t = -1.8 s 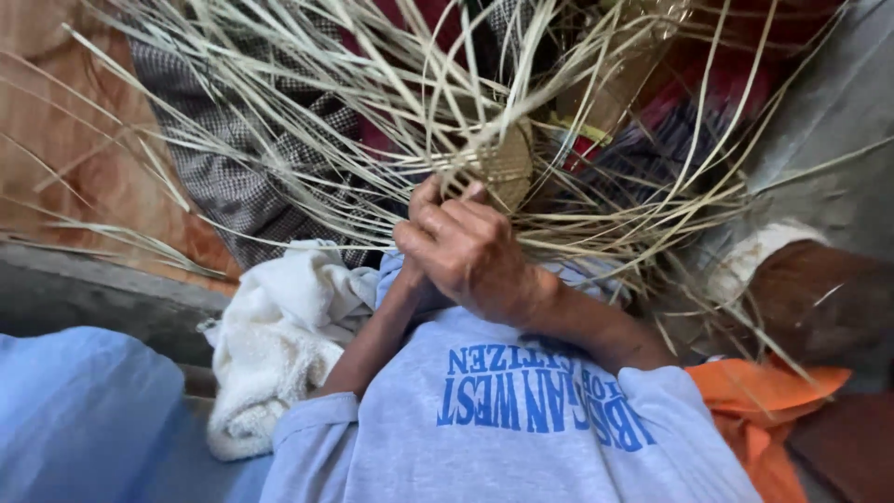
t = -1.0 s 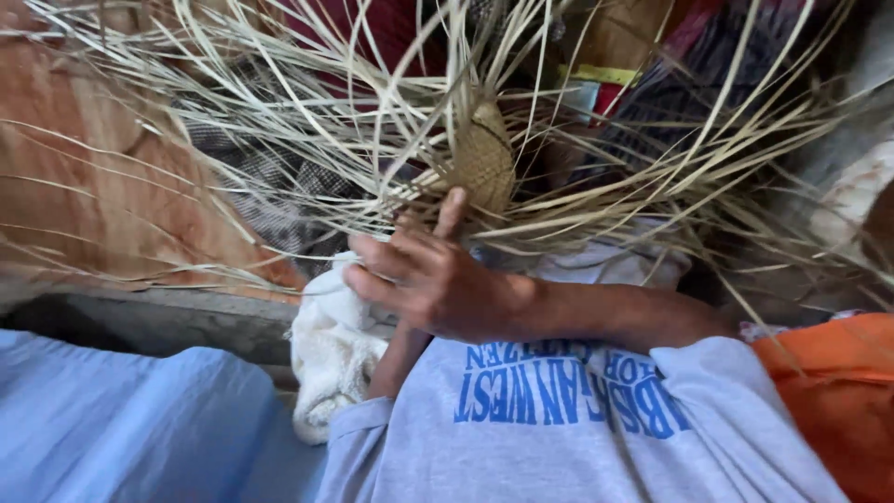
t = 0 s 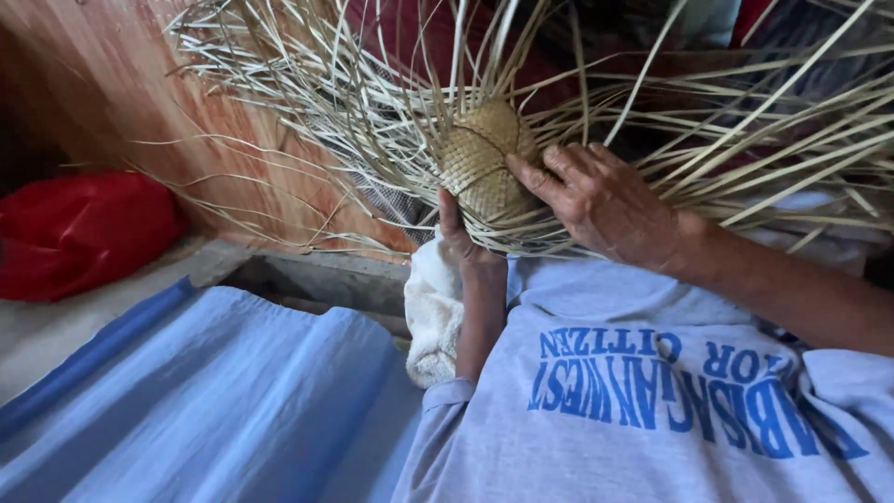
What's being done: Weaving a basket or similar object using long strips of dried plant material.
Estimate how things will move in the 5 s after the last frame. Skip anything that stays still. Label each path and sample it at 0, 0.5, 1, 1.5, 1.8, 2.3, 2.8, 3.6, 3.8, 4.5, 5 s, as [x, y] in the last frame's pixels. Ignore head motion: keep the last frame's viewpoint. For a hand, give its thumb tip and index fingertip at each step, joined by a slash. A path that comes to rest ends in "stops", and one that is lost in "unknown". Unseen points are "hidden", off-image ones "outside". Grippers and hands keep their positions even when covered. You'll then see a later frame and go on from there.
partly woven straw basket with long loose strips: [485, 162] [486, 167] [493, 173] [499, 173] [501, 178] [525, 175] [521, 190] [561, 184] [564, 183] [568, 190] [559, 190]
left hand: [438, 194]/[466, 163] [428, 200]/[459, 171] [427, 205]/[452, 178] [440, 205]/[470, 179] [454, 206]/[480, 186] [451, 215]/[474, 196] [460, 235]/[474, 216] [457, 228]/[457, 217] [477, 215]/[474, 195] [506, 204]/[492, 207] [481, 202]/[468, 217]
right hand: [552, 183]/[520, 165] [547, 204]/[513, 173] [578, 198]/[561, 181] [559, 206]/[537, 184] [594, 188]/[582, 173] [581, 215]/[573, 167] [583, 198]/[537, 98] [589, 232]/[571, 195] [585, 228]/[567, 193] [579, 226]/[570, 199] [581, 222]/[569, 202]

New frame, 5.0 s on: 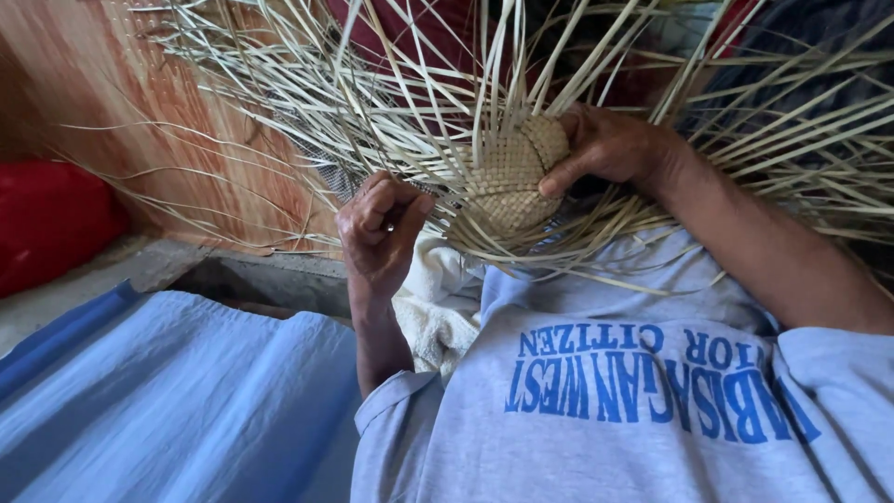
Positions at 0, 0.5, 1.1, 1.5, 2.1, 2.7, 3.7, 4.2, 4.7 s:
partly woven straw basket with long loose strips: [517, 173] [541, 167] [538, 161] [521, 141] [484, 118] [536, 123] [530, 127] [537, 127] [531, 121]
left hand: [434, 195]/[425, 211] [442, 210]/[435, 217] [469, 222]/[465, 220] [463, 207]/[458, 208] [424, 191]/[424, 198] [518, 199]/[518, 211] [500, 205]/[507, 218] [487, 202]/[493, 209] [493, 194]/[498, 205]
right hand: [549, 203]/[535, 183] [565, 196]/[559, 167] [590, 182]/[554, 144] [654, 166]/[671, 69] outside [638, 288]/[631, 186] [535, 188]/[546, 81] [684, 238]/[678, 156] unknown

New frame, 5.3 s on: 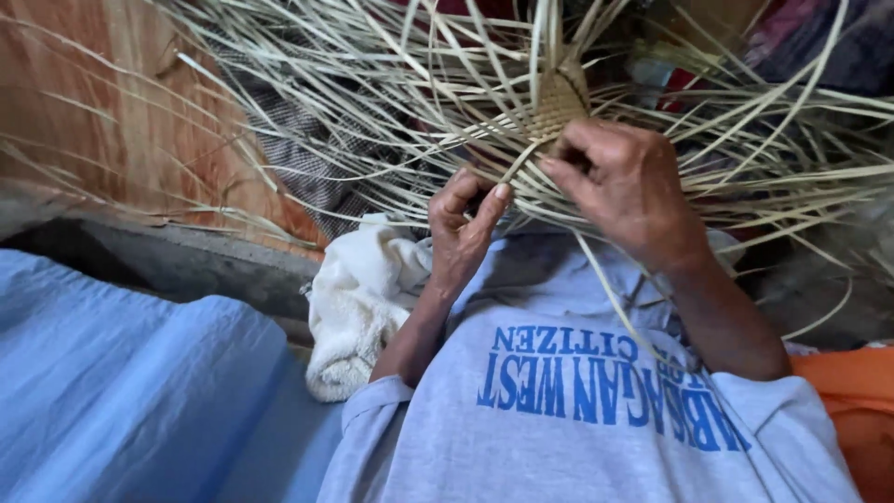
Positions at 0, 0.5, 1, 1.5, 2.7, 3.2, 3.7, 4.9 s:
partly woven straw basket with long loose strips: [556, 112] [562, 119] [565, 118] [538, 126] [534, 127] [536, 118] [533, 121] [514, 124]
left hand: [509, 186]/[507, 198] [499, 169]/[498, 177] [503, 185]/[507, 191] [506, 193]/[508, 196] [514, 182]/[510, 188] [492, 177]/[496, 189] [498, 182]/[504, 192] [493, 212]/[491, 197]
right hand: [546, 169]/[566, 165] [560, 182]/[559, 174] [569, 168]/[567, 168] [548, 197]/[564, 172] [561, 252]/[569, 248] [782, 279]/[772, 274] [839, 420]/[845, 346] [457, 218]/[455, 213]

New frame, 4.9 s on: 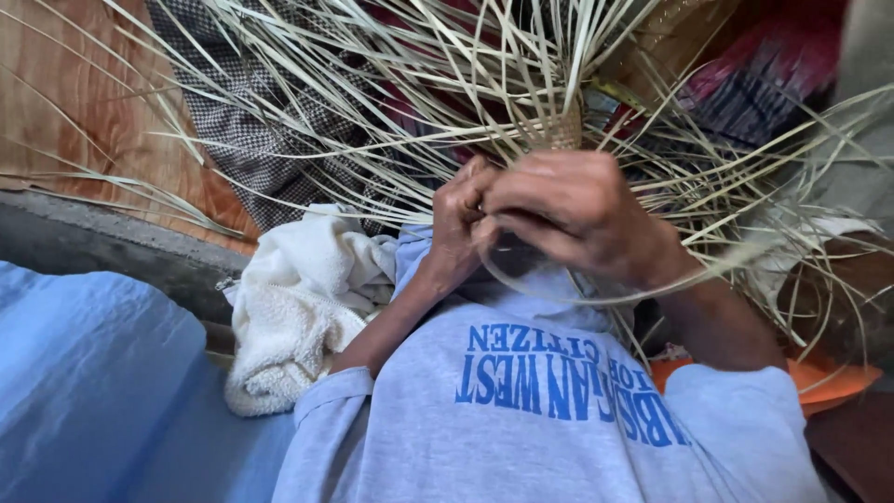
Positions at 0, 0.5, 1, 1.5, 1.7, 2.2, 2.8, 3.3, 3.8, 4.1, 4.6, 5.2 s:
left hand: [512, 216]/[503, 202] [516, 196]/[518, 195] [512, 178]/[517, 183] [511, 181]/[520, 187] [517, 181]/[521, 183] [516, 179]/[518, 180] [517, 184]/[519, 185] [514, 188]/[521, 181] [509, 174]/[517, 178] [516, 182]/[523, 180] [515, 179]/[523, 177] [523, 181]/[524, 186]
right hand: [492, 219]/[492, 213] [553, 247]/[552, 243] [557, 225]/[549, 221] [530, 202]/[550, 191] [542, 207]/[546, 198] [562, 228]/[554, 224] [584, 318]/[540, 264] [546, 161]/[537, 156] [568, 200]/[556, 199] [564, 233]/[553, 235] [542, 208]/[553, 194] [537, 216]/[533, 215]

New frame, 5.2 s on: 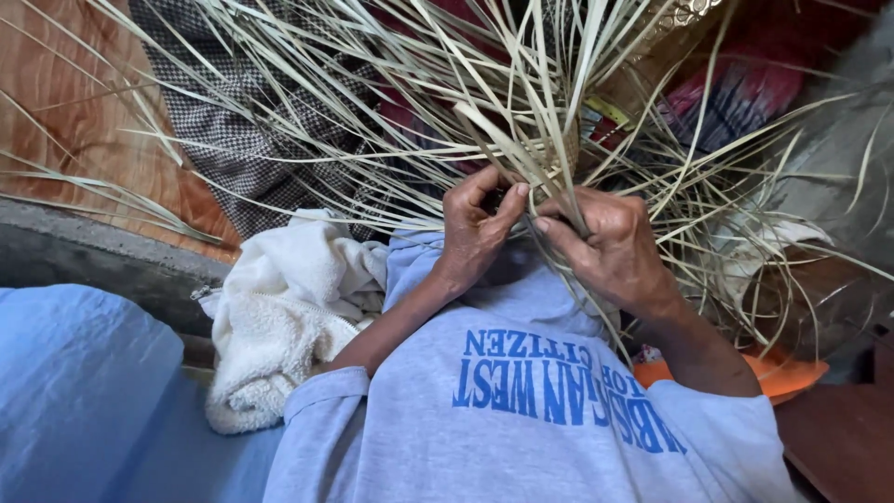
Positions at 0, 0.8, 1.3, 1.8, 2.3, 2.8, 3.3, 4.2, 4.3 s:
left hand: [526, 187]/[526, 192] [522, 190]/[526, 183] [527, 190]/[525, 193] [528, 181]/[525, 176] [527, 187]/[524, 185] [533, 188]/[532, 198] [524, 184]/[523, 175] stops
right hand: [540, 220]/[536, 219] [552, 179]/[543, 165] [539, 219]/[551, 203] [617, 312]/[620, 283] [536, 206]/[545, 201] [536, 215]/[539, 217] [535, 208]/[536, 184] [617, 288]/[627, 223] [573, 229]/[570, 194]

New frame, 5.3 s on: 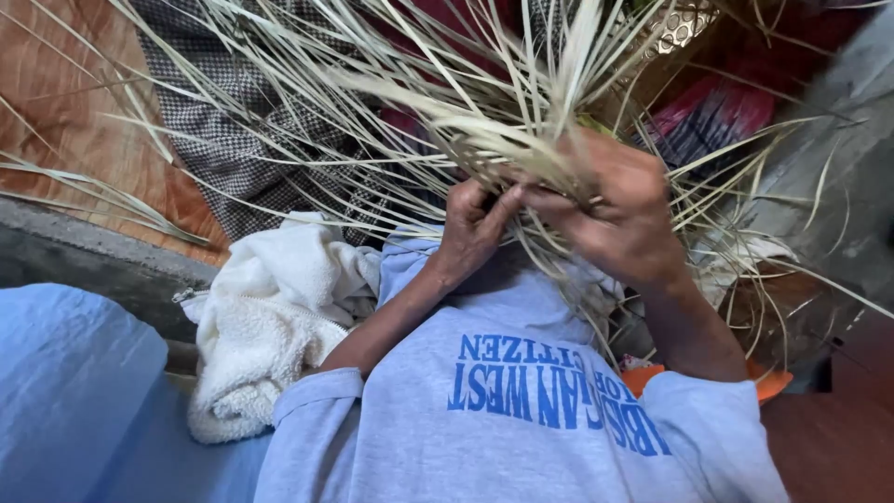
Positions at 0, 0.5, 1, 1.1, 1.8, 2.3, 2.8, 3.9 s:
partly woven straw basket with long loose strips: [536, 156] [542, 164] [547, 168] [547, 169] [551, 169] [551, 173] [547, 173] [520, 169]
left hand: [520, 191]/[528, 197] [526, 193]/[524, 197] [528, 189]/[528, 189] [528, 189]/[527, 187] [529, 194]/[529, 197] [539, 207]/[542, 206] [535, 210]/[533, 192] [527, 215]/[527, 215]
right hand: [522, 188]/[529, 183] [560, 255]/[559, 262] [561, 213]/[563, 205] [552, 211]/[562, 198] [544, 225]/[544, 221] [554, 210]/[556, 204] [542, 193]/[544, 193] [479, 141]/[535, 162]

